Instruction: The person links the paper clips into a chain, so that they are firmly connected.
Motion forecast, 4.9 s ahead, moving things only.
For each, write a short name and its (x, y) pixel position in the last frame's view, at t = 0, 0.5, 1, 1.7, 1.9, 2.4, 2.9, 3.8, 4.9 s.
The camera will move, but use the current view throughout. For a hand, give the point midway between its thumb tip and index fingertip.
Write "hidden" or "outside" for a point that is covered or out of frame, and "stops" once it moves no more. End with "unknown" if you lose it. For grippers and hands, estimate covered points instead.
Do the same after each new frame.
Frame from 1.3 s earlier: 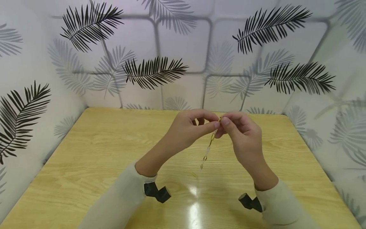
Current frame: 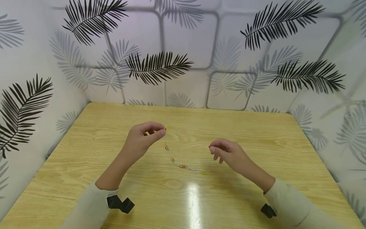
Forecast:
colored paper clip chain: (174, 161) (170, 163) (171, 164) (173, 165) (174, 165) (182, 167) (181, 171) (187, 170) (192, 178)
left hand: (168, 130) (166, 135) (171, 141) (174, 143) (175, 143) (177, 145) (179, 145) (184, 149) (187, 152)
right hand: (209, 147) (206, 164) (205, 169) (205, 170) (205, 170) (206, 164) (202, 155) (200, 154) (196, 156)

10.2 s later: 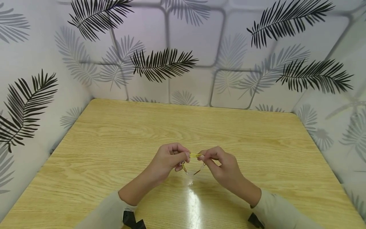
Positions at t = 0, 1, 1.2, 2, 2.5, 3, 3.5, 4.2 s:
colored paper clip chain: (194, 174) (193, 174) (193, 173) (193, 173) (194, 175) (193, 176) (195, 173) (197, 164)

